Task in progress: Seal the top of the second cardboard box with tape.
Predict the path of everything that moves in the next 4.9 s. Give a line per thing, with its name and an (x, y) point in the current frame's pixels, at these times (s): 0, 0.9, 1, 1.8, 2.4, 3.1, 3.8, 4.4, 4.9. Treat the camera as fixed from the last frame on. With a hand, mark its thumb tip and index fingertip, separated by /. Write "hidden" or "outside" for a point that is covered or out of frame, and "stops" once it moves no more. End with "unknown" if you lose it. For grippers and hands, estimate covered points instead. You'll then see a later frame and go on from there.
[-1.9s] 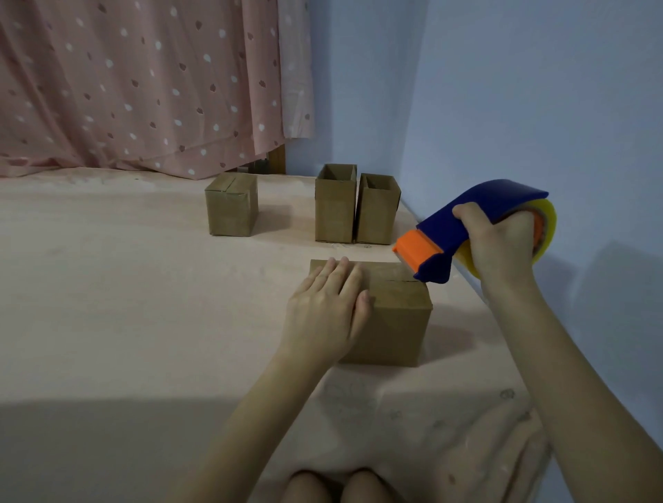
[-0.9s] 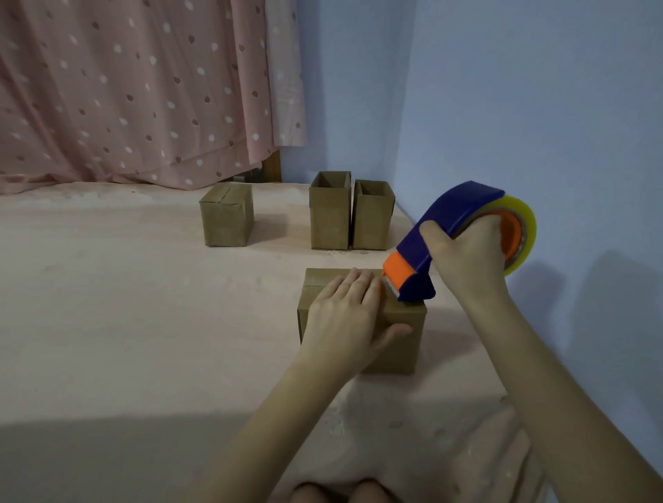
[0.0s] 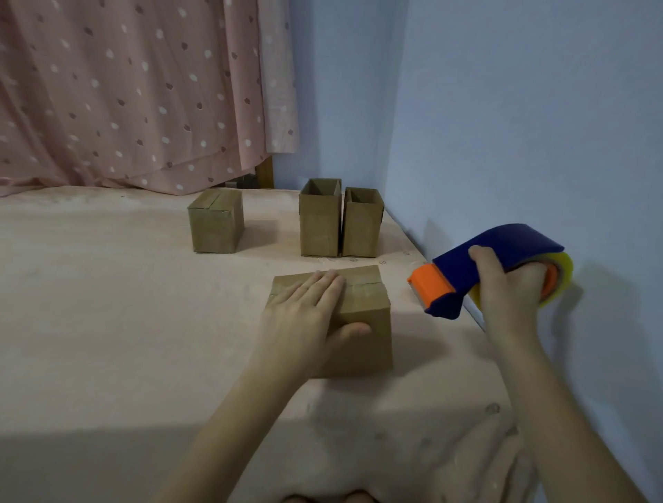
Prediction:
closed brown cardboard box: (331, 322) (343, 325) (344, 325) (343, 326) (344, 325) (338, 323) (342, 325) (309, 290) (322, 302)
blue and orange tape dispenser with yellow roll: (495, 267) (489, 273) (492, 267) (467, 255) (465, 254) (499, 276) (517, 281) (489, 279) (460, 282)
left hand: (366, 318)/(334, 288) (412, 327)/(403, 277) (411, 326)/(403, 275) (411, 324)/(401, 271) (411, 324)/(400, 273) (410, 320)/(397, 280) (417, 294)/(401, 244) (335, 286)/(289, 252) (338, 267)/(295, 269)
right hand: (475, 248)/(484, 252) (452, 258)/(476, 249) (450, 251)/(481, 243) (416, 253)/(449, 232) (411, 253)/(443, 229) (452, 270)/(482, 256) (460, 275)/(497, 262) (434, 280)/(466, 257) (408, 289)/(435, 265)

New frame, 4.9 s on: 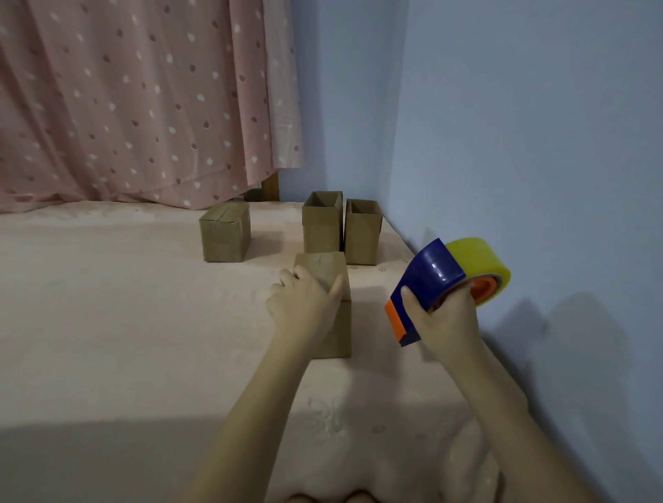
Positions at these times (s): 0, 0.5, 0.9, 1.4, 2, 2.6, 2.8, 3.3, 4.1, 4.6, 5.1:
closed brown cardboard box: (322, 305) (322, 304) (322, 304) (322, 304) (329, 304) (337, 303) stops
blue and orange tape dispenser with yellow roll: (448, 284) (433, 286) (436, 276) (475, 295) (469, 293) (444, 278) (431, 280) (425, 278) (427, 284) (459, 274) (424, 270)
left hand: (336, 271)/(297, 274) (447, 289)/(420, 249) (445, 288)/(430, 264) (486, 290)/(479, 267) (334, 322)/(320, 281) (364, 296)/(373, 310) (362, 290)/(378, 309) (349, 302)/(363, 318) (341, 289)/(341, 320) (301, 280)/(305, 311) (264, 296)/(269, 324)
right hand: (401, 291)/(425, 269) (382, 325)/(385, 292) (414, 310)/(423, 285) (428, 306)/(427, 288) (468, 258)/(480, 258) (431, 252)/(461, 248) (423, 253)/(455, 251) (417, 252)/(447, 254) (423, 259)/(456, 261) (447, 249)/(489, 250) (405, 246)/(435, 237)

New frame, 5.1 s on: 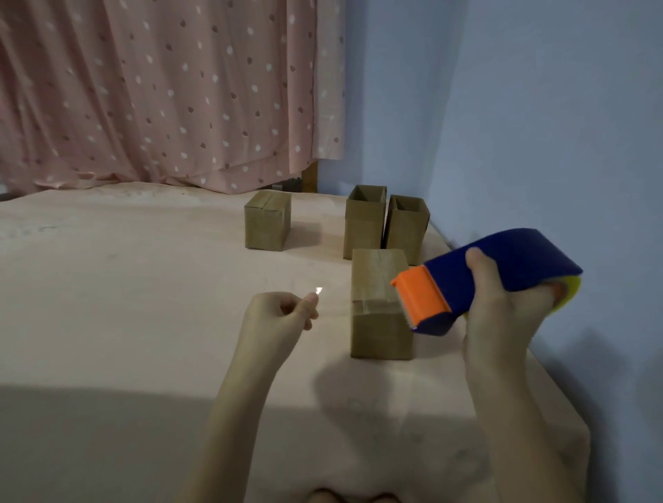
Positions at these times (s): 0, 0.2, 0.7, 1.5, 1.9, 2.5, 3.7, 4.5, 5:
blue and orange tape dispenser with yellow roll: (491, 277) (495, 271) (482, 267) (477, 264) (475, 263) (475, 263) (605, 260) (514, 309) (503, 308)
left hand: (312, 288)/(316, 318) (323, 281)/(330, 310) (325, 279)/(330, 313) (334, 291)/(338, 323) (346, 296)/(353, 330) (327, 316)/(334, 312) (380, 343)/(377, 315) (444, 316)/(416, 302) (439, 352)/(411, 311)
right hand: (471, 249)/(508, 242) (459, 243)/(494, 239) (433, 248)/(485, 234) (427, 245)/(475, 229) (426, 244)/(471, 229) (428, 243)/(471, 229) (487, 244)/(480, 255) (464, 289)/(504, 280) (446, 297)/(477, 288)

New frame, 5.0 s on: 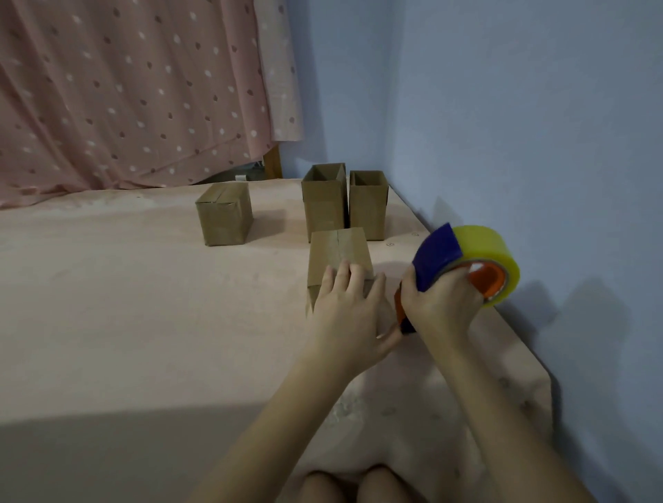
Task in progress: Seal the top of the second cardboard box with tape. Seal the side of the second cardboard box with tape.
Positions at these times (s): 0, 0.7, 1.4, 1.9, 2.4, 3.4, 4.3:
blue and orange tape dispenser with yellow roll: (458, 273) (495, 273) (473, 260) (461, 264) (433, 283) (432, 290) (432, 290)
left hand: (398, 326)/(370, 288) (427, 234)/(418, 230) (463, 264)/(455, 256) (456, 291)/(452, 264) (445, 327)/(421, 272) (295, 275)/(308, 264) (330, 266)/(340, 272)
right hand: (403, 269)/(432, 256) (437, 272)/(473, 253) (456, 291)/(472, 272) (455, 302)/(451, 285) (420, 312)/(449, 271) (384, 279)/(372, 289) (374, 310)/(375, 299)

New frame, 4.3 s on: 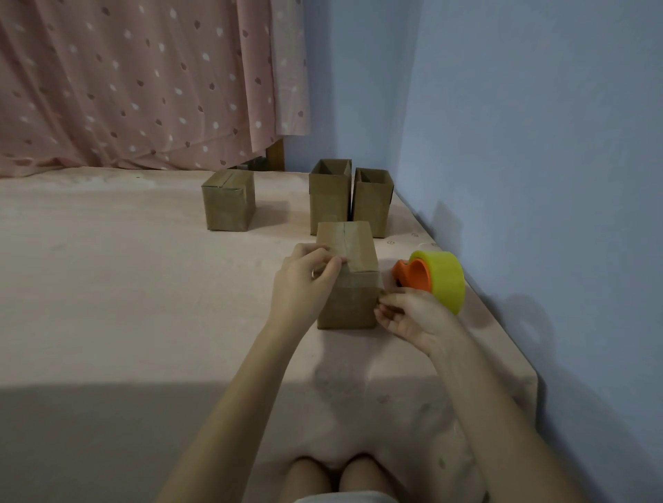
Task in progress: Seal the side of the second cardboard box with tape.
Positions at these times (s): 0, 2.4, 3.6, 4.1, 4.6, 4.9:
closed brown cardboard box: (347, 274) (344, 274) (339, 286) stops
left hand: (338, 255)/(347, 262) (300, 291)/(316, 276) (308, 294)/(310, 280) stops
right hand: (376, 302)/(378, 291) (391, 292)/(377, 275) (373, 296)/(380, 270) (373, 320)/(378, 328) (360, 327)/(366, 339) (377, 306)/(382, 306)

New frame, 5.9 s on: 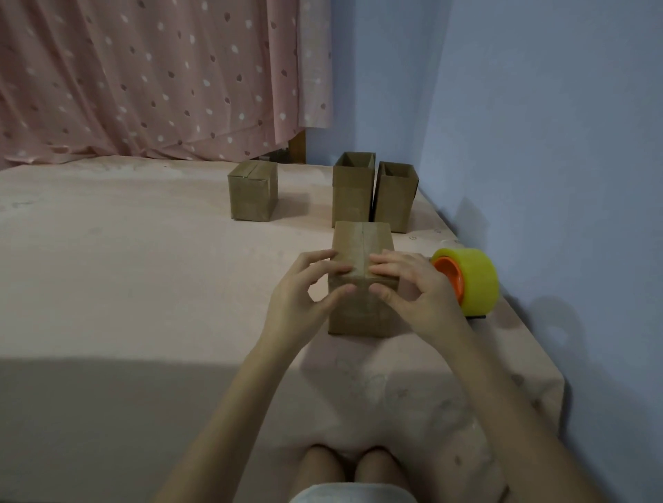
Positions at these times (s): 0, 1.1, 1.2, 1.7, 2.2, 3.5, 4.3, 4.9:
left hand: (355, 284)/(350, 265) (332, 272)/(343, 261) (345, 284)/(346, 263) (337, 278)/(345, 261) (340, 291)/(339, 265) (309, 221)/(329, 223) (363, 274)/(347, 250) (380, 293)/(343, 254)
right hand: (372, 286)/(368, 265) (389, 280)/(370, 266) (384, 286)/(370, 266) (380, 287)/(373, 257) (399, 249)/(375, 250) (371, 337)/(384, 289) (383, 307)/(396, 278) (484, 309)/(518, 282)

